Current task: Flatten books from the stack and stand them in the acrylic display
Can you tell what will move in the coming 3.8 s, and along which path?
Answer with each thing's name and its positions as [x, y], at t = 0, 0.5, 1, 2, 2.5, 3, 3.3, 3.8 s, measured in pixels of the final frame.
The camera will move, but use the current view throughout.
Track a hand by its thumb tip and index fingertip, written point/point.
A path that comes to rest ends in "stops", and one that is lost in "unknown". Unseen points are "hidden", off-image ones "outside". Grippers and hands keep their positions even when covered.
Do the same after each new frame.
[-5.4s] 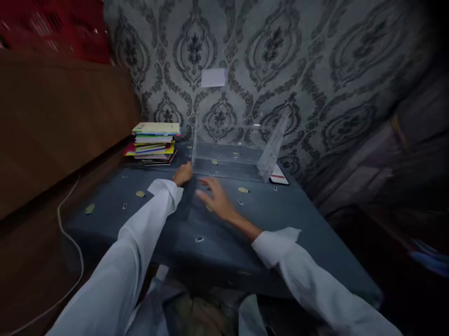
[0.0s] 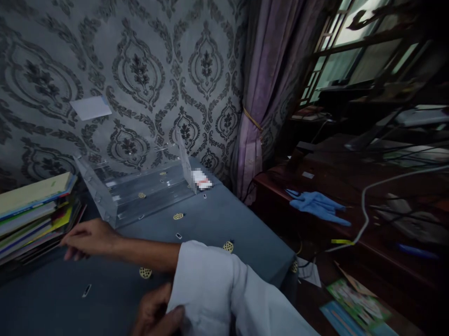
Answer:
cream and green paperback book: [34, 195] [34, 195] [25, 196] [29, 196] [25, 197] [47, 232] [66, 263] [135, 275]
left hand: [177, 303]/[175, 321] [176, 276]/[179, 277] [53, 199]/[50, 194] [52, 194]/[46, 196] [58, 194]/[62, 186] unknown
right hand: [63, 241]/[61, 245] [97, 233]/[97, 236] [147, 232]/[146, 236] [146, 232]/[144, 237] [148, 233]/[145, 237] [146, 234]/[145, 238] [136, 225]/[133, 237] [158, 274]/[155, 247]

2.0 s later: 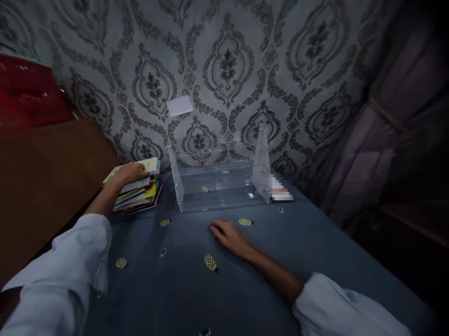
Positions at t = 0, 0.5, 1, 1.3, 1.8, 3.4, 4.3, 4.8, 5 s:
cream and green paperback book: [133, 171] [132, 170] [144, 201] [157, 234] [206, 269] [232, 250] [229, 274] stops
left hand: [147, 173]/[143, 173] [150, 173]/[152, 168] unknown
right hand: [210, 227]/[207, 231] [212, 229]/[208, 231] [211, 228]/[209, 232] [205, 217]/[198, 227] [227, 276]/[221, 246] [232, 253]/[232, 226] [238, 244]/[230, 228] [245, 234]/[235, 222] [245, 234]/[234, 222]

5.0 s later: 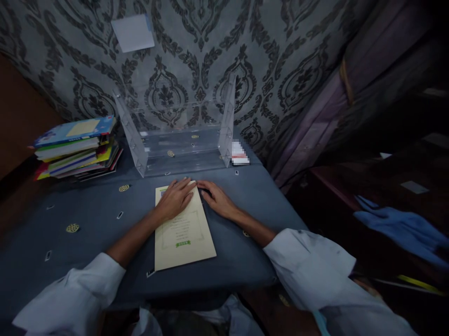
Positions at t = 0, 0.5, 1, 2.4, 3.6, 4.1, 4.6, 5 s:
left hand: [191, 193]/[196, 184] [204, 244]/[207, 211] [199, 244]/[208, 215] [187, 182]/[191, 174] [199, 220]/[207, 210] [204, 234]/[208, 219] stops
right hand: [202, 193]/[194, 183] [204, 192]/[194, 185] [204, 191]/[195, 185] [196, 184]/[188, 176] [202, 190]/[193, 182] [208, 204]/[197, 198] [212, 218]/[202, 215] [212, 225]/[202, 223]

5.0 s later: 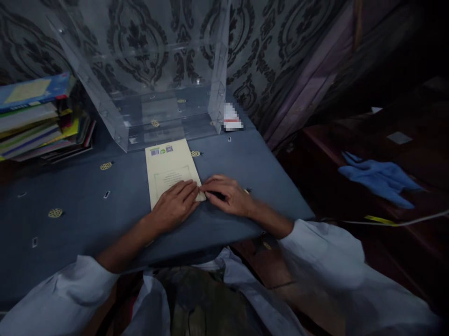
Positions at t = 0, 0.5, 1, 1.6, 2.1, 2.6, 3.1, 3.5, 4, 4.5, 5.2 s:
cream and green paperback book: [174, 174] [174, 174] [174, 174] [174, 174] [174, 174] [174, 174] [174, 174] [174, 174] [174, 174] [173, 179] [164, 175]
left hand: [198, 201]/[202, 189] [172, 178]/[171, 164] [160, 168]/[155, 153] [164, 168]/[159, 153] [188, 194]/[197, 174] [190, 210]/[203, 197] [186, 241]/[181, 201] [168, 228]/[157, 196] [160, 205]/[155, 183] [159, 163]/[156, 156] [149, 158]/[153, 151]
right hand: [207, 193]/[197, 193] [196, 189]/[196, 193] [159, 163]/[149, 154] [184, 156]/[178, 148] [183, 152]/[178, 146] [183, 158]/[178, 150] [185, 196]/[174, 184] [162, 204]/[151, 193] [166, 165]/[163, 152] [181, 172]/[182, 158] [180, 167]/[178, 153]

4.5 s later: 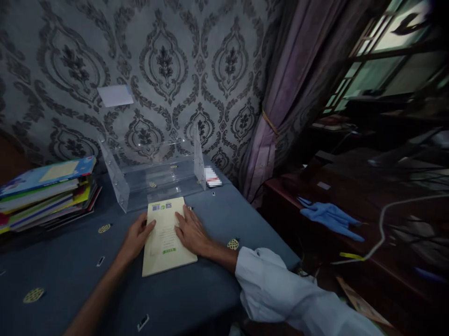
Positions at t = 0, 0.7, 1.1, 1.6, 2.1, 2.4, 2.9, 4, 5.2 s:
left hand: [156, 220]/[153, 213] [151, 216]/[152, 209] [145, 241]/[156, 223] [148, 243]/[157, 228] [145, 223]/[147, 211] [144, 223]/[143, 207] [146, 223]/[149, 212] [192, 251]/[200, 232] [155, 218]/[157, 206]
right hand: [175, 227]/[175, 213] [174, 221]/[173, 209] [184, 216]/[174, 213] [187, 221]/[176, 220] [160, 231]/[148, 223] [148, 225]/[142, 215] [176, 205]/[170, 199] [176, 200]/[170, 196] [163, 223]/[163, 208]

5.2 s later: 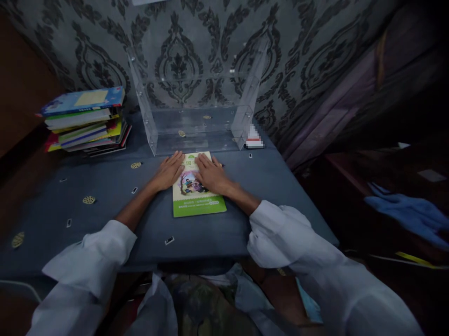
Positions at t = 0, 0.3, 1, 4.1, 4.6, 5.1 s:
cream and green paperback book: [196, 183] [196, 183] [196, 183] hidden outside [244, 1]
right hand: [191, 173]/[192, 160] [168, 199]/[173, 179] [200, 214]/[204, 188] unknown

